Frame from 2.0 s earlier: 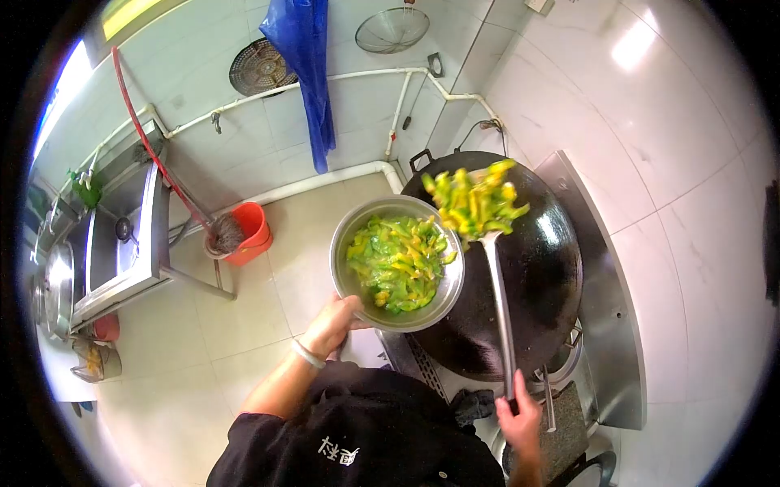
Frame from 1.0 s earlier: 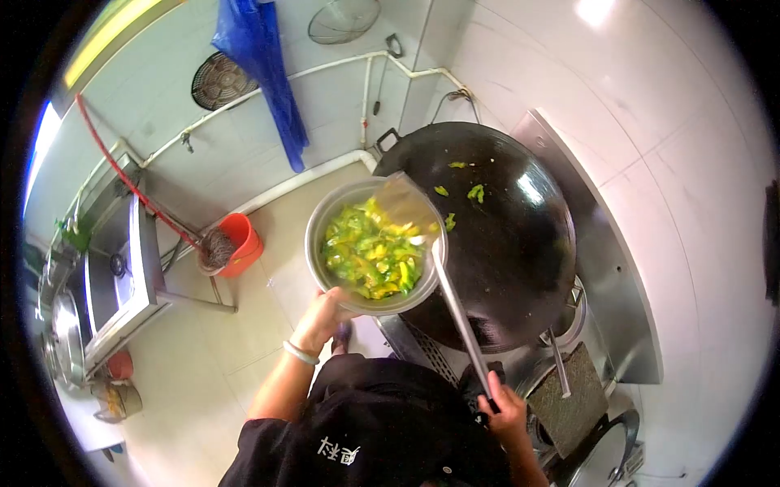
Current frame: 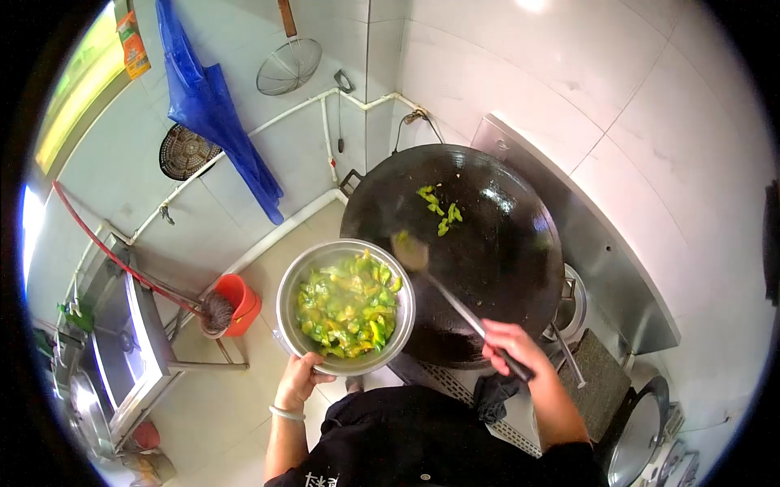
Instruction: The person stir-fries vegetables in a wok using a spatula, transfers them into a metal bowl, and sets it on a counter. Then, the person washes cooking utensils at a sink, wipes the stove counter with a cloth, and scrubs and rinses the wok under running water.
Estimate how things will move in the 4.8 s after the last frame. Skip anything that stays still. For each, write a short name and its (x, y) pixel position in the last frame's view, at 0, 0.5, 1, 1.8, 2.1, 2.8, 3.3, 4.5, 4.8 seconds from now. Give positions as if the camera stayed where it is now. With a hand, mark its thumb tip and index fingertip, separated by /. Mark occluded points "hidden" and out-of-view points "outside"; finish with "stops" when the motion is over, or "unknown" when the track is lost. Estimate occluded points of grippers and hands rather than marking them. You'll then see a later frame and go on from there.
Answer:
long metal spatula with black grip: (456, 302) (463, 257) (461, 274) (476, 259) (411, 339) (454, 306) (448, 314) (474, 323) (449, 275)
left hand: (319, 357)/(324, 344) (321, 358)/(327, 346) (322, 358)/(327, 344) (326, 349)/(338, 343) (331, 347)/(342, 341) (331, 349)/(339, 336) (331, 351)/(335, 336) (326, 351)/(331, 338) (327, 356)/(332, 342)
right hand: (484, 333)/(473, 323) (477, 282)/(477, 288) (463, 319)/(467, 322) (485, 374)/(503, 345) (464, 422)/(468, 399) (469, 412)/(483, 391) (469, 413)/(474, 400) (487, 379)/(489, 359) (456, 314)/(456, 314)

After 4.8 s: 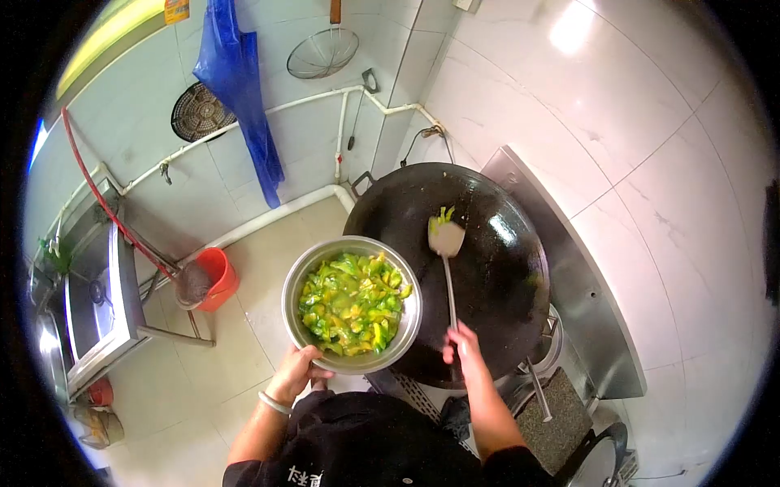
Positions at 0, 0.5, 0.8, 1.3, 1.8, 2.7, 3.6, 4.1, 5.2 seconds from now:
metal bowl of green vegetables: (352, 306) (353, 304) (351, 305) (350, 304) (349, 307) (352, 307) (354, 306) (354, 303) (421, 335)
long metal spatula with black grip: (450, 292) (485, 266) (488, 299) (440, 346) (452, 341) (446, 352) (470, 328) (431, 324) (418, 382)
left hand: (321, 353)/(326, 340) (320, 352)/(327, 338) (321, 350)/(330, 341) (322, 351)/(327, 339) (328, 354)/(330, 338) (326, 353)/(334, 341) (324, 352)/(330, 343) (304, 346)/(308, 341) (392, 338)/(394, 340)
right hand: (451, 331)/(450, 331) (465, 316)/(475, 300) (465, 407)/(483, 385) (455, 424)/(449, 425) (453, 422)/(453, 422) (451, 425)/(451, 425) (456, 426)/(464, 422) (423, 431)/(431, 422) (351, 407)/(356, 412)

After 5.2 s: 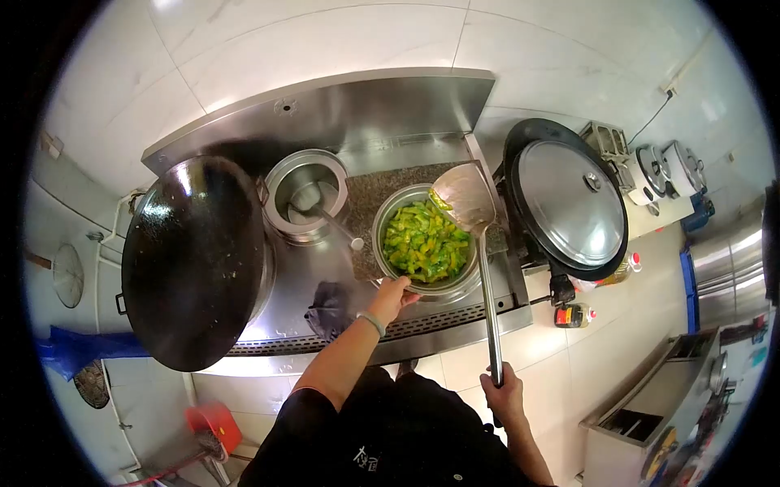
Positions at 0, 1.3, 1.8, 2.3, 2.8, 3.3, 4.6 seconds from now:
metal bowl of green vegetables: (425, 240) (430, 246) (430, 246) (430, 246) (452, 234) (537, 328) hidden
long metal spatula with black grip: (486, 278) (461, 271) (230, 324) (221, 309) (221, 309) hidden hidden
left hand: (409, 279)/(411, 279) (352, 360)/(348, 359) (295, 430)/(295, 426) (290, 408)/(291, 403) (397, 269)/(388, 261) (465, 312)/(451, 293) unknown
right hand: (483, 380)/(491, 376) (468, 383)/(470, 370) (234, 355)/(238, 364) (323, 362)/(317, 361) (490, 235)/(492, 228) (562, 351)/(568, 340) unknown

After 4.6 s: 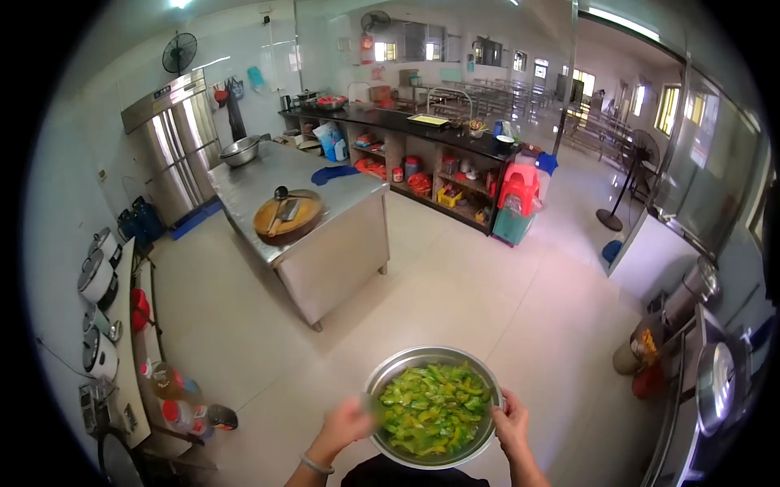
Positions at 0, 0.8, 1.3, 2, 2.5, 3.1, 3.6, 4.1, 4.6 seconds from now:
metal bowl of green vegetables: (433, 407) (467, 174) (431, 139) (414, 112) (395, 107) (390, 104) (391, 106) (394, 105) (400, 105)
left hand: (374, 417)/(372, 414) (440, 179)/(436, 182) (410, 144)/(407, 147) (401, 118)/(399, 119) (382, 113)/(381, 113) (377, 109)/(376, 108) (379, 110)/(378, 110) (383, 108)/(382, 108) (389, 106)/(390, 106)
right hand: (492, 410)/(495, 393) (499, 187)/(499, 183) (455, 147)/(454, 144) (430, 117)/(429, 116) (408, 112)/(409, 111) (399, 109)/(401, 109) (409, 111)/(409, 114) (416, 117)/(418, 120) (428, 118)/(435, 119)

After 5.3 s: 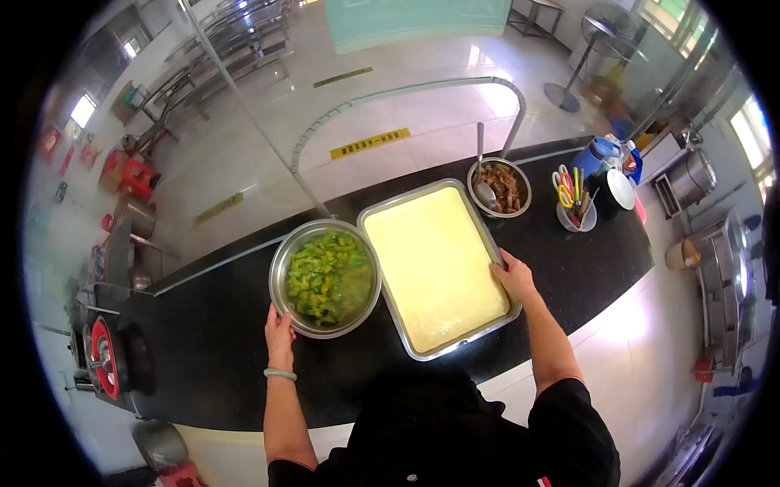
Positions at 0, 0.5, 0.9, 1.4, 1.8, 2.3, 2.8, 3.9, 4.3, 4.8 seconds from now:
rectangular metal tray of steamed egg: (438, 268) (441, 264) (441, 264) (442, 263) (442, 253) (442, 253) (445, 259) hidden hidden hidden
left hand: (287, 313)/(280, 299) (292, 305)/(282, 292) (294, 301)/(286, 288) (306, 308)/(298, 297) (315, 312)/(301, 301) (311, 315)/(308, 306) (329, 368)/(331, 361) (544, 447)/(554, 436) (619, 397)/(622, 386) (701, 420)/(702, 417)
right hand: (494, 267)/(500, 249) (520, 207)/(519, 206) (519, 221)/(517, 222) (502, 273)/(508, 265) (503, 260)/(507, 248) (509, 264)/(517, 254) (548, 351)/(551, 342) (552, 485)/(554, 478) (608, 463)/(609, 458) (646, 455)/(644, 453)

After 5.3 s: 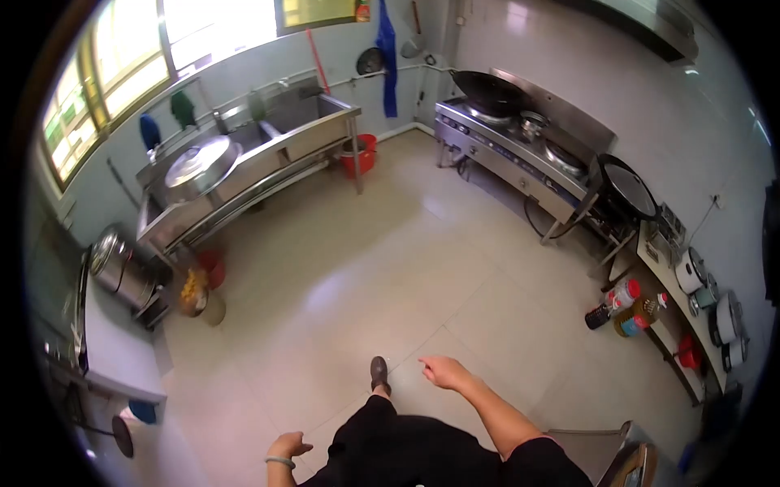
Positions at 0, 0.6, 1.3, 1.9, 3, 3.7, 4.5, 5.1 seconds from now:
long metal spatula with black grip: hidden (499, 102) (499, 102) (498, 101) (347, 91) (302, 109) (293, 119) (291, 119)
left hand: (311, 440)/(300, 429) (415, 179)/(416, 172) (412, 132)/(407, 132) (438, 114)/(433, 115) (368, 80)/(367, 84) (308, 99)/(308, 101) (293, 113)/(296, 116) (292, 114)/(294, 118)
right hand: (425, 371)/(420, 360) (480, 244)/(479, 243) (483, 109)/(487, 107) (513, 105)/(513, 104) (375, 80)/(371, 83) (282, 75)/(281, 75) (289, 107)/(289, 110) (303, 95)/(302, 91)

